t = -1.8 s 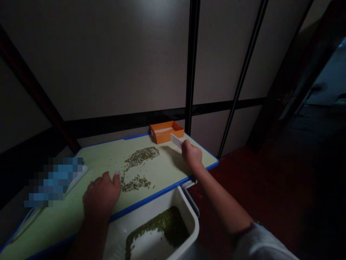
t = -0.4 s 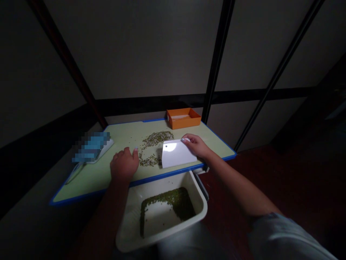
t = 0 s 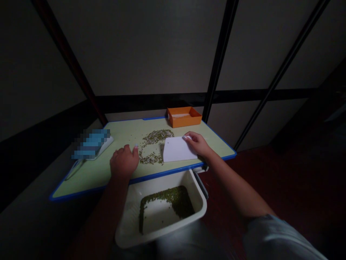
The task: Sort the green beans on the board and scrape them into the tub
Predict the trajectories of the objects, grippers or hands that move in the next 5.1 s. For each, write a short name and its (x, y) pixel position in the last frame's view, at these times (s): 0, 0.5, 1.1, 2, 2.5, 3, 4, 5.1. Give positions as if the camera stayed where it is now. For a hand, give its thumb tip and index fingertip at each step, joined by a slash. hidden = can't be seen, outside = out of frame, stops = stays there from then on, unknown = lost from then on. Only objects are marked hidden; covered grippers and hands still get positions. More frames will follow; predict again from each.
white plastic scraper: (179, 149) (177, 151) (177, 151) (177, 144) (178, 153) (162, 177) (168, 172) (167, 172)
right hand: (182, 137)/(184, 140) (180, 140)/(182, 142) (179, 140)/(182, 142) (184, 135)/(187, 138) (190, 147)/(188, 148) (170, 186)/(168, 187) (172, 187)/(169, 182) (171, 187)/(168, 180)

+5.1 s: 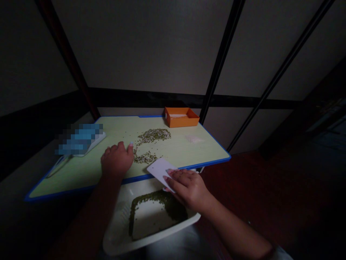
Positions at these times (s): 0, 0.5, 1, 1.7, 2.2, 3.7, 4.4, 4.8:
white plastic scraper: (163, 173) (164, 169) (170, 163) (167, 160) (179, 145) (162, 139) (170, 141) (176, 143)
right hand: (166, 188)/(164, 181) (167, 185)/(165, 176) (170, 177)/(168, 168) (168, 174)/(165, 164) (181, 152)/(179, 146) (167, 129)/(171, 137) (176, 128)/(178, 136) (180, 129)/(183, 136)

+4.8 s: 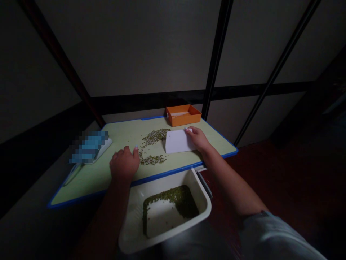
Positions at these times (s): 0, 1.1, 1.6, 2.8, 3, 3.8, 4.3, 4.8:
white plastic scraper: (180, 142) (179, 145) (178, 143) (179, 146) (179, 146) (182, 149) (181, 150) (179, 149)
right hand: (182, 127)/(186, 134) (183, 130)/(188, 137) (182, 130)/(187, 137) (182, 131)/(187, 138) (182, 131)/(188, 138) (188, 135)/(194, 142) (187, 136)/(192, 144) (186, 136)/(190, 143)

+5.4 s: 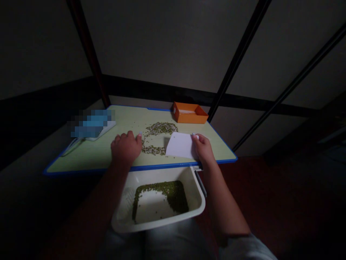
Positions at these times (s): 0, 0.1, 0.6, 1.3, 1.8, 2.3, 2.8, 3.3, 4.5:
white plastic scraper: (181, 145) (181, 145) (181, 145) (179, 144) (177, 145) (176, 147) (176, 152) (175, 148) (162, 166)
right hand: (192, 134)/(194, 142) (192, 134)/(193, 142) (190, 134)/(193, 143) (188, 134)/(191, 142) (186, 134)/(190, 142) (185, 135)/(189, 144) (183, 139)/(188, 146) (185, 136)/(189, 144) (168, 181)/(161, 173)

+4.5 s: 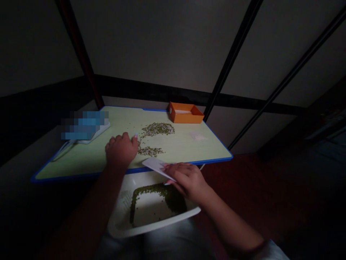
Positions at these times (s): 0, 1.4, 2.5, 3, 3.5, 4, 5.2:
white plastic scraper: (159, 168) (190, 145) (194, 143) (193, 151) (204, 151) (193, 163) (192, 157)
right hand: (166, 182)/(159, 175) (194, 151)/(189, 146) (203, 141)/(200, 144) (204, 149)/(198, 152) (215, 139)/(212, 148) (204, 150)/(204, 161) (203, 146)/(202, 154)

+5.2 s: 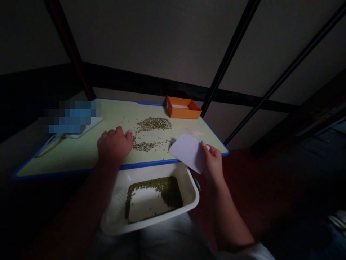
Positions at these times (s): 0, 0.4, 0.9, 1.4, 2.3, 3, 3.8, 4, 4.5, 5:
white plastic scraper: (188, 152) (182, 146) (177, 144) (171, 142) (168, 149) (194, 141) (174, 137) (174, 136) (182, 146) (184, 145)
right hand: (200, 141)/(199, 150) (194, 136)/(191, 143) (188, 134)/(187, 140) (179, 132)/(180, 138) (175, 137)/(179, 144) (208, 134)/(205, 141) (182, 129)/(182, 136) (186, 129)/(185, 136) (196, 138)/(191, 144) (198, 137)/(193, 142)

